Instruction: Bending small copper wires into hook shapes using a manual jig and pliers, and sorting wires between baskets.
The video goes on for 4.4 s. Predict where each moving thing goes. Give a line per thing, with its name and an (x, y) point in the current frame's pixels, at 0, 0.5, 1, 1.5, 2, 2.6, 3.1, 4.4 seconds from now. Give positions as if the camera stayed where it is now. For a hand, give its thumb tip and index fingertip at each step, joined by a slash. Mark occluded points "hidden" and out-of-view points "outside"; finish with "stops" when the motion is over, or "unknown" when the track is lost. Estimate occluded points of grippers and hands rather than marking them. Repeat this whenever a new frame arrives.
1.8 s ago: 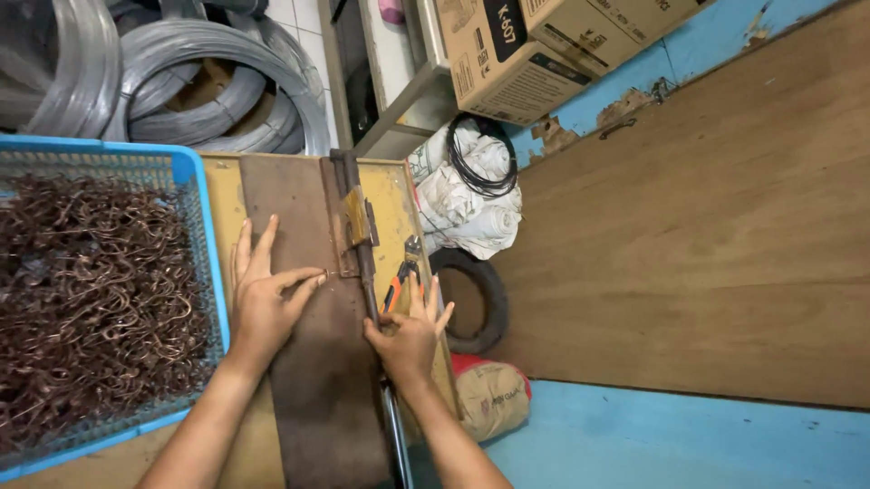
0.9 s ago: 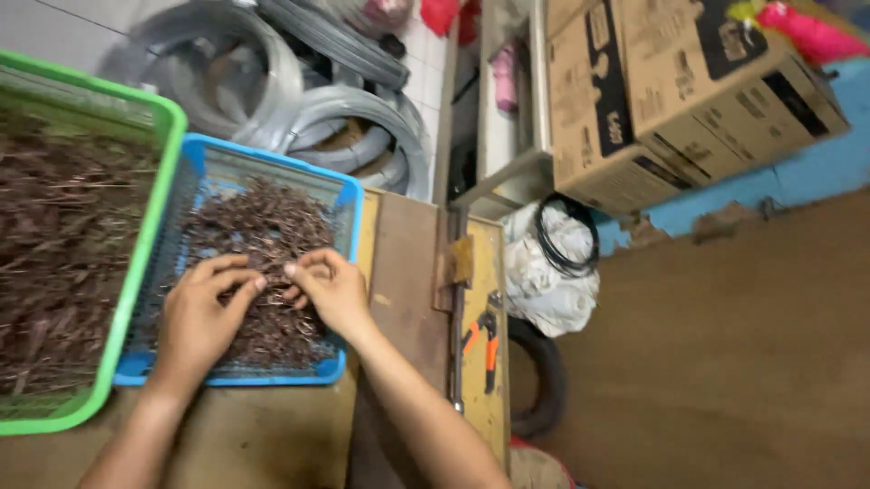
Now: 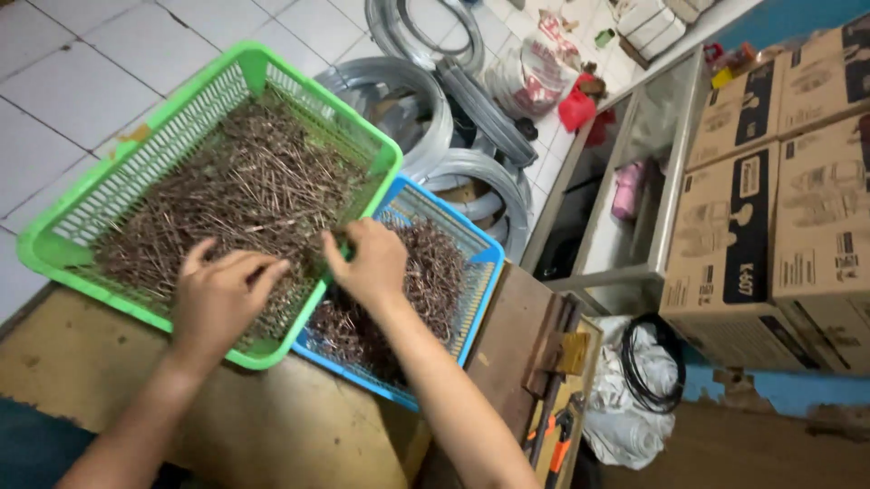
metal lever of the bending jig: (542, 424) (542, 424) (542, 424) (542, 424) (542, 424) (542, 424) (544, 448) (564, 454)
small copper wire piece: hidden hidden (306, 190) (385, 271) (494, 340) (553, 370) (554, 355) (567, 359)
left hand: (285, 268)/(279, 266) (265, 251)/(237, 210) (265, 248)/(236, 209) (356, 281)/(366, 266) (481, 337)/(487, 332) (545, 367)/(548, 364) (540, 348)/(541, 344) (561, 358)/(560, 354)
right hand: (323, 239)/(342, 242) (275, 204)/(293, 206) (320, 193)/(316, 190) (412, 267)/(407, 279) (508, 331)/(499, 348) (567, 374)/(556, 370) (535, 442)/(545, 450) (555, 443)/(565, 452)

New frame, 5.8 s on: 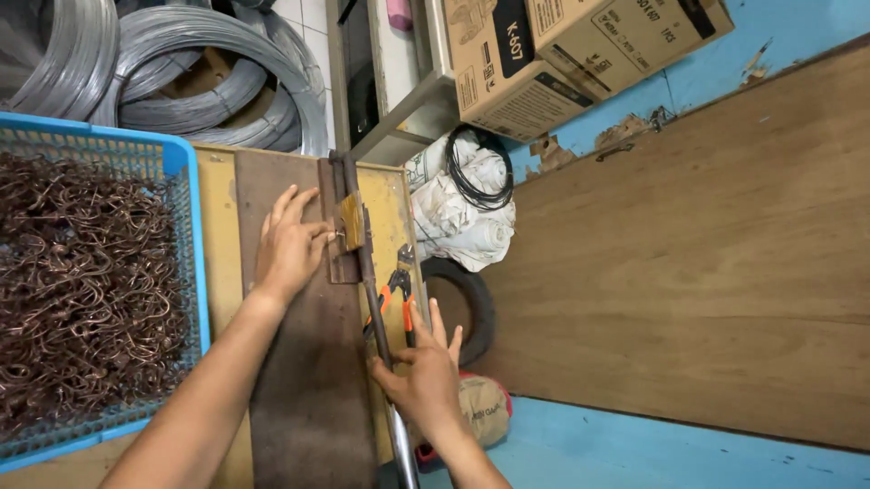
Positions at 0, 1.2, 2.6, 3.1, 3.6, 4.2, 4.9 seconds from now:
metal lever of the bending jig: (383, 350) (370, 347) (358, 338) stops
right hand: (374, 362)/(388, 374) (381, 311)/(357, 369) (351, 312)/(335, 370) (360, 318)/(348, 373) stops

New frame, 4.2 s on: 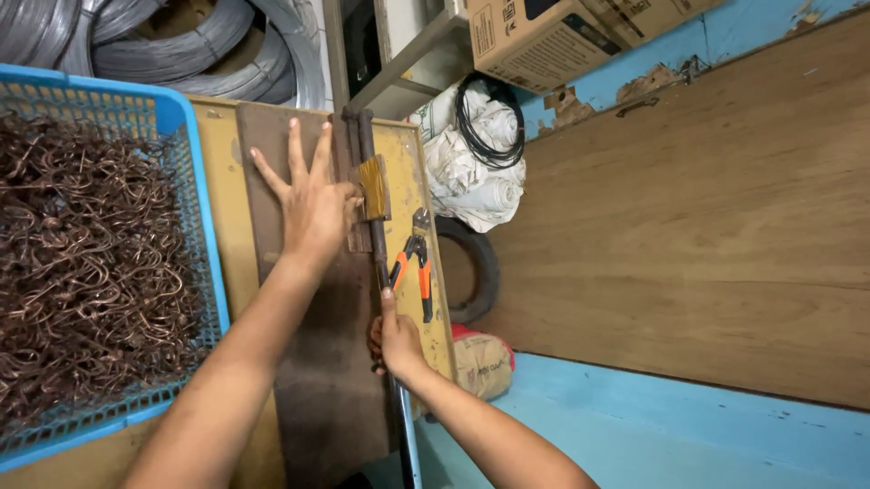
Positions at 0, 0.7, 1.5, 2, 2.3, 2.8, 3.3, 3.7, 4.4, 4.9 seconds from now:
metal lever of the bending jig: (386, 310) (386, 309) (388, 312) (394, 312) (414, 305) (419, 303) (389, 313) (371, 300) stops
small copper wire piece: (362, 201) (362, 200) (362, 202) (358, 204) (360, 217) (368, 258) (369, 249) (359, 276) hidden hidden
left hand: (352, 202)/(358, 199) (351, 202)/(358, 201) (350, 204)/(356, 201) (353, 207)/(352, 203) (355, 218)/(354, 215) (351, 264)/(350, 261) (346, 264)/(344, 254) (336, 284)/(336, 273) (55, 329)/(20, 284) outside
right hand: (386, 290)/(372, 343) (387, 292)/(373, 344) (386, 293)/(373, 330) (383, 307)/(400, 310) (401, 298)/(415, 304) (406, 302)/(421, 306) (381, 309)/(391, 307) (389, 292)/(406, 270) (80, 279)/(89, 255) outside

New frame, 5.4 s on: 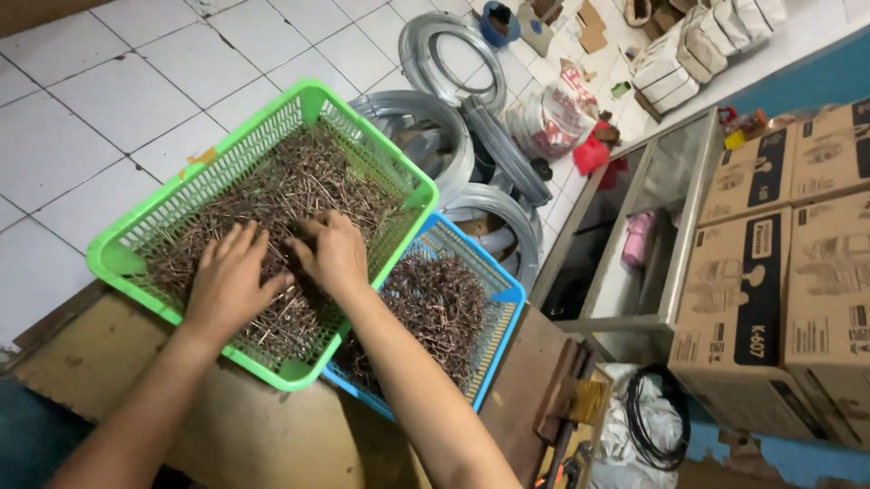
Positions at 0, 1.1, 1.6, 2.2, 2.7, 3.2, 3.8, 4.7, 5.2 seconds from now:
metal lever of the bending jig: (559, 455) (559, 455) (559, 455) (559, 455) (559, 455) outside outside outside outside
small copper wire piece: hidden (354, 267) (453, 342) (549, 376) (588, 405) (572, 401) (567, 398) (582, 406) (585, 407)
left hand: (289, 277)/(270, 235) (346, 272)/(343, 256) (442, 348)/(454, 348) (534, 379)/(544, 374) (570, 398)/(574, 396) (557, 393)/(557, 389) (552, 391)/(553, 388) (577, 408)/(575, 403) (579, 408)/(578, 403)
right hand: (293, 245)/(298, 226) (364, 278)/(366, 254) (456, 326)/(452, 308) (566, 376)/(552, 375) (610, 449)/(615, 442) (550, 484)/outside outside outside (581, 486)/outside

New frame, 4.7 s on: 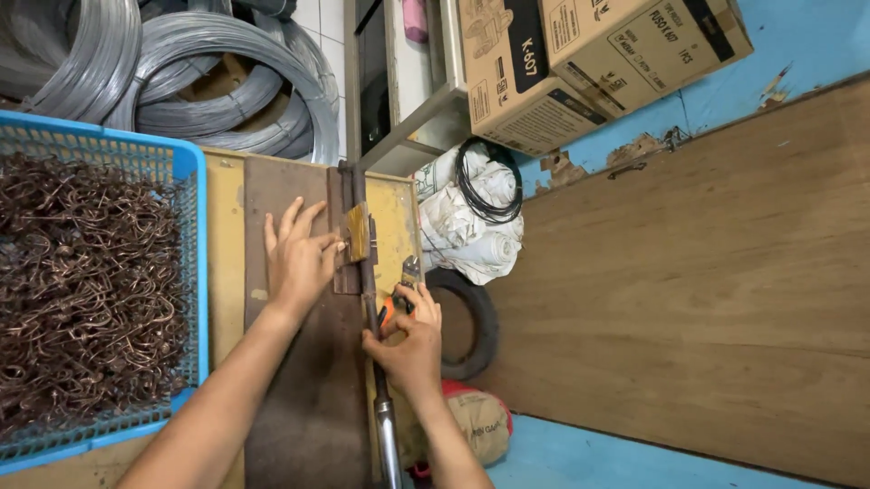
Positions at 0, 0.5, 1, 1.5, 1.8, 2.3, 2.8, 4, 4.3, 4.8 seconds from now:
right hand: (364, 338)/(382, 336) (365, 331)/(367, 345) (379, 315)/(371, 371) (354, 317)/(333, 372) (366, 319)/(344, 372) (353, 317)/(335, 368) (362, 323)/(345, 371) (370, 326)/(351, 372) (363, 331)/(370, 346) (357, 349)/(374, 349)

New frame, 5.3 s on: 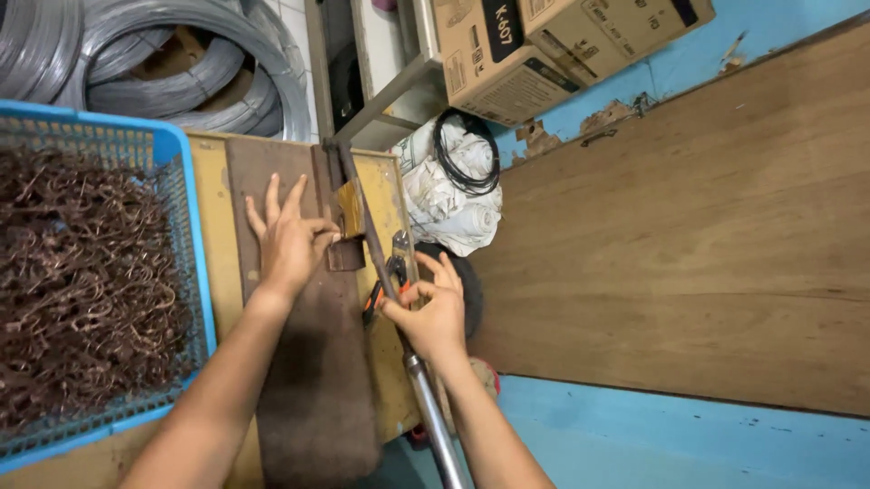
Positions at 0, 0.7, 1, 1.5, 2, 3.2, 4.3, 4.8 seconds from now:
metal lever of the bending jig: (394, 306) (387, 313) (366, 326) (341, 317) stops
small copper wire piece: (345, 238) (340, 271) (334, 265) (285, 325) (38, 331) hidden hidden hidden
left hand: (335, 238)/(335, 235) (317, 277)/(316, 270) (315, 277)/(315, 266) (272, 331)/(274, 321) outside/(1, 347) outside outside outside
right hand: (383, 304)/(401, 304) (377, 315)/(393, 315) (359, 322)/(371, 319) (296, 315)/(290, 285) (67, 306)/(79, 297) outside outside outside

